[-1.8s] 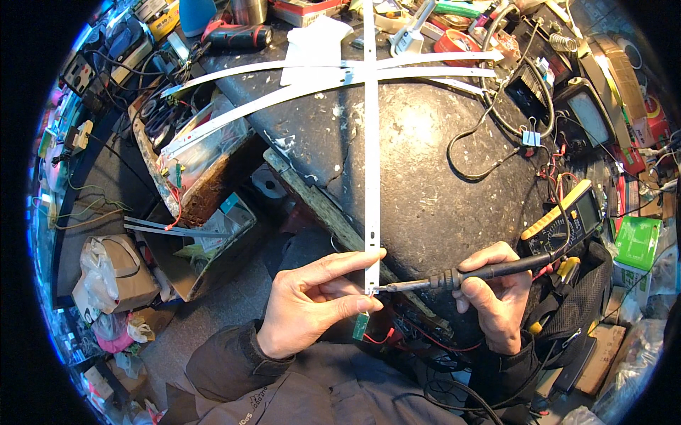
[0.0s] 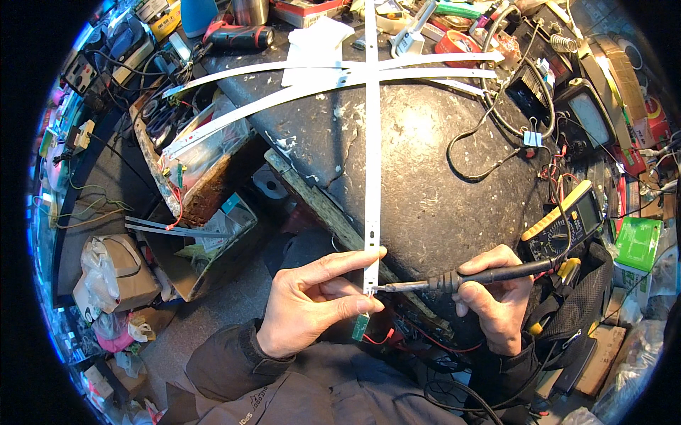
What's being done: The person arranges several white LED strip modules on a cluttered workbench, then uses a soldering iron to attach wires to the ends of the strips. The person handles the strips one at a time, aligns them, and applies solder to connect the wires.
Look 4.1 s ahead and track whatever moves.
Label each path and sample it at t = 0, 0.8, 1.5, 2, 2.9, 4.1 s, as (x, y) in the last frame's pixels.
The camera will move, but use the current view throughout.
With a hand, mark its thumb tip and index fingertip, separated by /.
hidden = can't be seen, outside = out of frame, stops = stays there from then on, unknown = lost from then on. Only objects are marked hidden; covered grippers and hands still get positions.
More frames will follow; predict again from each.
right hand: (456, 290)/(464, 269) (458, 289)/(467, 267) (459, 288)/(469, 266) (462, 289)/(472, 268) (454, 293)/(464, 272) (473, 281)/(483, 263)

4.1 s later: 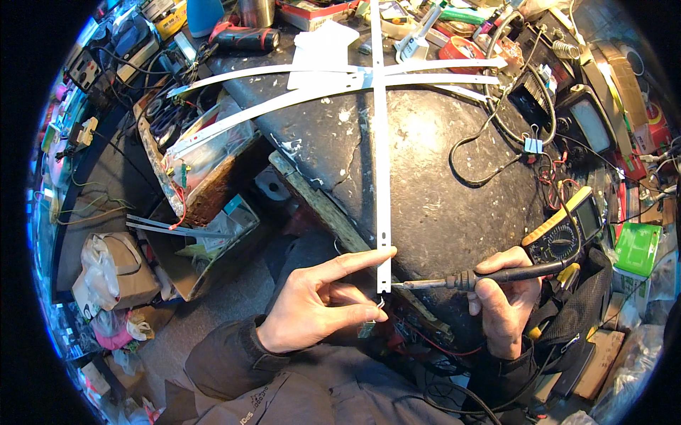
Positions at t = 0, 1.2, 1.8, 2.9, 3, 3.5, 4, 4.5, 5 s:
black soldering iron: (481, 278) (479, 280) (479, 279) (484, 276) (481, 276) (479, 276) (509, 264) stops
long white LED strip: (382, 149) hidden (383, 149) (379, 143) (380, 143) (381, 144) (389, 140) (374, 141) (370, 140)
right hand: (474, 284)/(484, 267) (468, 286)/(478, 269) (466, 286)/(477, 270) (477, 276)/(484, 263) (470, 278)/(478, 265) (465, 279)/(473, 266) (515, 261)/(516, 250) stops

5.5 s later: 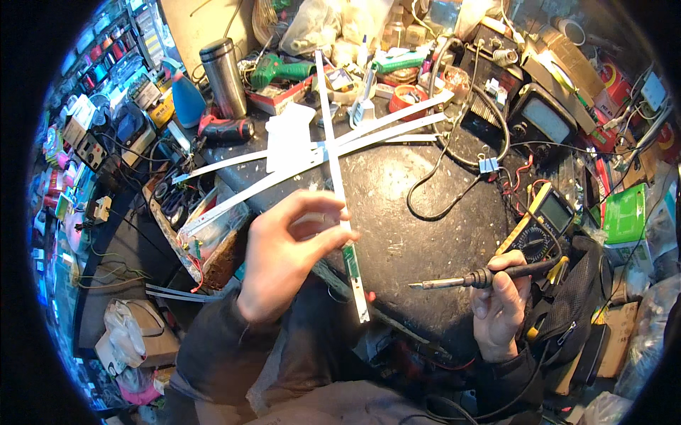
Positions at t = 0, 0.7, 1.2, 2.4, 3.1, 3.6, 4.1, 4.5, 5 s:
black soldering iron: (490, 277) (484, 277) (483, 276) (483, 277) (487, 277) (485, 276) (488, 278) (499, 294) (499, 296)
long white LED strip: (336, 183) (336, 183) (339, 192) (339, 192) (335, 174) (322, 177) (284, 158) (264, 142) (337, 195)
small green circuit board with red wires: (351, 261) (387, 200) stops
left hand: (344, 237)/(339, 208) (356, 327)/(353, 300) (362, 324)/(364, 310) (331, 308)/(330, 302) (339, 207)/(358, 193) (317, 144)/(311, 131) (298, 84)/(292, 77) (246, 151)/(279, 125) (351, 220)/(374, 205)
right hand: (501, 275)/(493, 264) (494, 272)/(489, 263) (497, 272)/(492, 262) (498, 271)/(492, 262) (496, 269)/(489, 267) (492, 269)/(487, 267) (491, 272)/(485, 270) (520, 286)/(507, 280) (518, 288)/(506, 283)

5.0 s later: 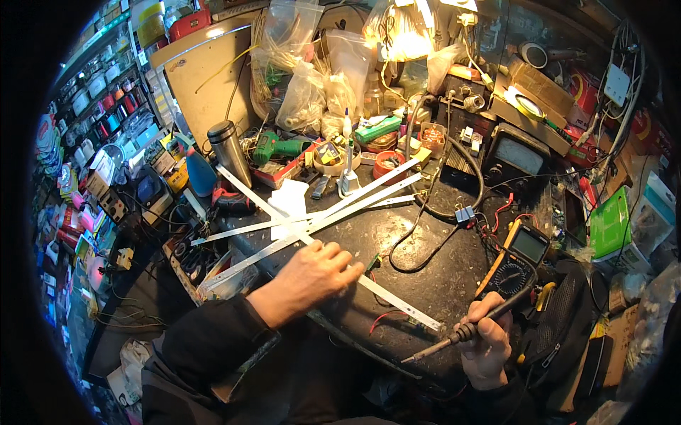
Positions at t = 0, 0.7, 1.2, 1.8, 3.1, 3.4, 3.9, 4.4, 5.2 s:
black soldering iron: (469, 329) (469, 329) (444, 326) (452, 319) (431, 333) (422, 333) stops
long white LED strip: (328, 257) (338, 221) (326, 233) (324, 232) (317, 250) (320, 255) stops
small green circuit board with red wires: (413, 322) (401, 318) (368, 323) (368, 322) hidden hidden hidden hidden hidden
left hand: (341, 277)/(360, 263) (336, 242)/(351, 236) (303, 279)/(326, 257) (364, 341)/(367, 314) (353, 360)/(342, 342) (361, 358)/(344, 339) (365, 359)/(359, 338) stops
right hand: (484, 321)/(478, 317) (486, 320)/(477, 315) (447, 319)/(449, 315) (458, 313)/(458, 309) (432, 329)/(434, 322) (419, 336)/(421, 325) (414, 337)/(416, 326) stops

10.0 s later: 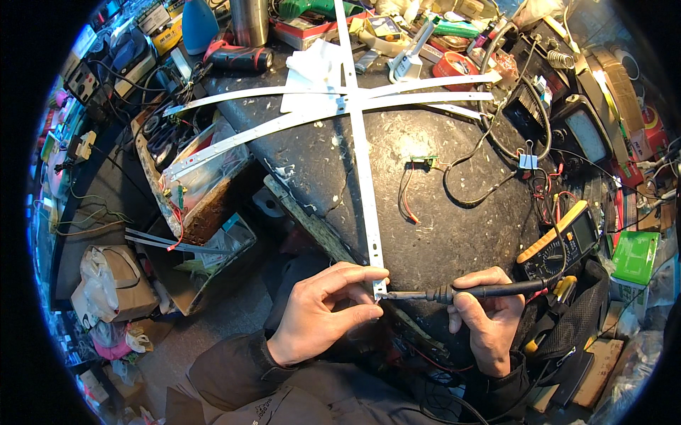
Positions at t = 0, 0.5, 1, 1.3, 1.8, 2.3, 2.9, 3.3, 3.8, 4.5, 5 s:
black soldering iron: (465, 292) (464, 293) (464, 294) (466, 294) (484, 289) (500, 286) (518, 293) (516, 300) (530, 286) (524, 284) (515, 280)
long white LED strip: (361, 152) (362, 150) (362, 150) (362, 150) (343, 147) (345, 122) stops
small green circuit board with red wires: (422, 160) (422, 160) (422, 160) (422, 160) (422, 160) (422, 160) (422, 160) (422, 160) (418, 183) (377, 118) (356, 121)
small green circuit board with red wires: hidden hidden hidden hidden hidden (294, 321) (443, 155) (414, 159) (412, 168) (371, 125) (345, 107)
left hand: (379, 315)/(382, 273) (378, 313)/(382, 273) (378, 312)/(383, 272) (379, 316)/(385, 273) (364, 318)/(357, 258) (293, 313)/(291, 288) (451, 133)/(447, 122) (412, 144)/(415, 127) (410, 186)/(426, 164) (381, 122)/(385, 112) (344, 118)/(352, 107)
right hand: (452, 297)/(459, 283) (450, 299)/(458, 283) (449, 300)/(456, 283) (454, 300)/(461, 285) (491, 290)/(491, 277) (506, 285)/(501, 274) (527, 295)/(516, 281) (531, 299)/(518, 285) (542, 289)/(533, 273) (535, 287)/(526, 273) (530, 279)/(522, 270)

